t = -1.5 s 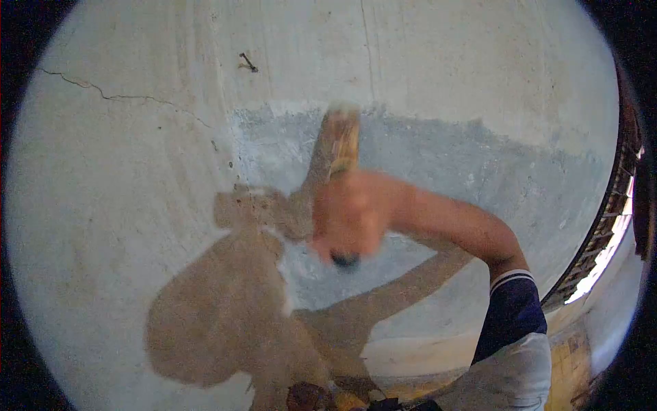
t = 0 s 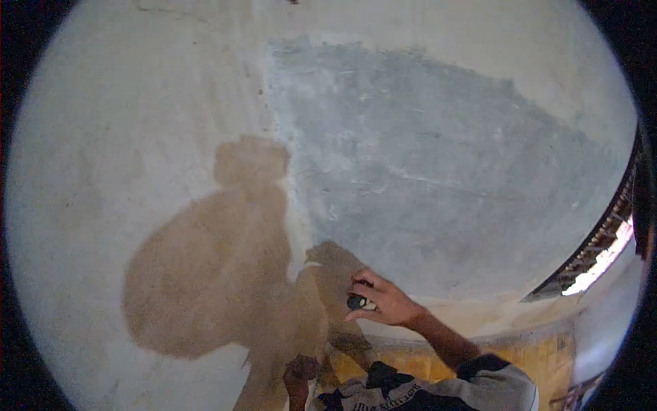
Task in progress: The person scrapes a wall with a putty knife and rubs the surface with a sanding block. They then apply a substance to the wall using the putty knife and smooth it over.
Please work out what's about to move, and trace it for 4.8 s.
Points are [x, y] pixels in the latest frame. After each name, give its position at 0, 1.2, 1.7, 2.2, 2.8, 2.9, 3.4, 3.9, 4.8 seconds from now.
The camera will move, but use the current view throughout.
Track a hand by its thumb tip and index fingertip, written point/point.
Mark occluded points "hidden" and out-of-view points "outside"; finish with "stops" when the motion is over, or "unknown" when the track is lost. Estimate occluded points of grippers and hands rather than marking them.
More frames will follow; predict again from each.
putty knife with black and yellow handle: [357, 299] [564, 266] [597, 191] [607, 150] [610, 167] [607, 168] [620, 170] [591, 232] [526, 385]
sanding block: [302, 365] [434, 307] [528, 193] [519, 189] [528, 188] [527, 188] [526, 188] [522, 190] [442, 359]
left hand: [308, 364]/[306, 361] [434, 305]/[438, 295] [526, 200]/[539, 191] [518, 195]/[533, 184] [527, 191]/[541, 183] [527, 188]/[540, 181] [524, 195]/[537, 184] [519, 188]/[532, 183] [448, 363]/[438, 352]
right hand: [350, 319]/[351, 293] [558, 284]/[568, 271] [594, 216]/[601, 210] [606, 171]/[613, 159] [610, 183]/[615, 174] [607, 183]/[612, 174] [618, 184]/[624, 177] [590, 251]/[598, 240] [531, 388]/[531, 389]

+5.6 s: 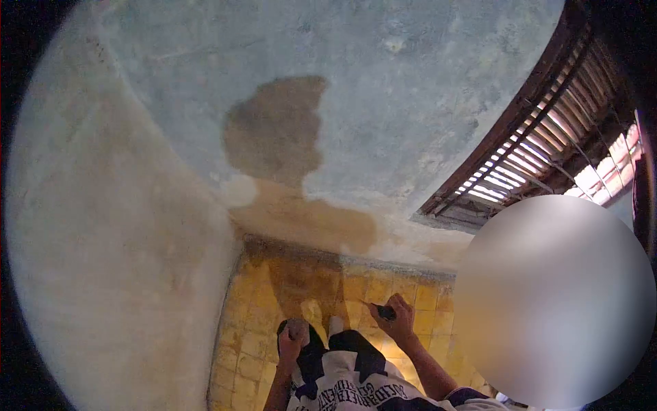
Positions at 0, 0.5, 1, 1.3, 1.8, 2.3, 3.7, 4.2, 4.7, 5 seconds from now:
putty knife with black and yellow handle: [380, 309] [381, 300] [367, 241] [376, 226] [370, 227] [350, 233] [352, 229] stops
sanding block: [297, 331] [302, 342] [322, 340] [344, 341] [350, 341] [350, 340] [349, 350] [347, 349] [348, 346] [348, 343]
left hand: [303, 328]/[298, 329] [306, 340]/[304, 337] [319, 338]/[318, 337] [340, 339]/[341, 338] [347, 340]/[345, 337] [347, 339]/[346, 337] [344, 351]/[343, 347] [345, 349]/[343, 345] [344, 345]/[343, 341] [344, 342]/[344, 339]
right hand: [372, 309]/[388, 309] [372, 303]/[381, 303] [360, 253]/[356, 251] [365, 250]/[365, 245] [363, 249]/[361, 245] [341, 261]/[337, 245] [344, 246]/[343, 240] [342, 241]/[341, 237] [338, 248]/[337, 243] [342, 242]/[340, 237]

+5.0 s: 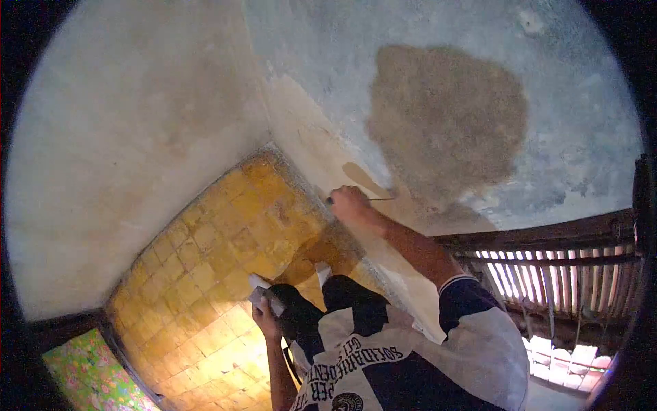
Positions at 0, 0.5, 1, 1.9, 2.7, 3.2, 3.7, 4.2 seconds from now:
putty knife with black and yellow handle: [358, 199] [349, 207] [354, 202] [350, 208] [366, 205] [361, 203] [348, 209] [346, 207]
right hand: [336, 206]/[339, 201] [333, 214]/[334, 207] [336, 214]/[339, 206] [332, 221]/[335, 213] [346, 211]/[349, 205] [339, 217]/[343, 213] [333, 220]/[337, 216] [330, 216]/[334, 213]

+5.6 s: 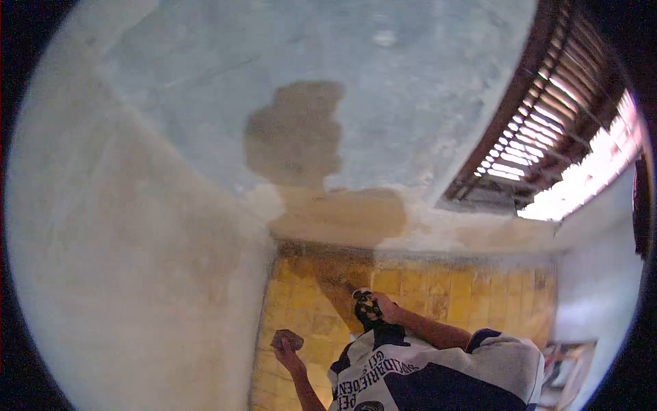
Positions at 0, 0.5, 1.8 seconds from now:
putty knife with black and yellow handle: [365, 306] [368, 251] [363, 203]
sanding block: [287, 340] [282, 250] [278, 143]
left hand: [284, 339]/[283, 336] [275, 247]/[275, 243] [281, 147]/[284, 139]
right hand: [369, 295]/[364, 303] [362, 254]/[365, 248] [364, 198]/[377, 193]

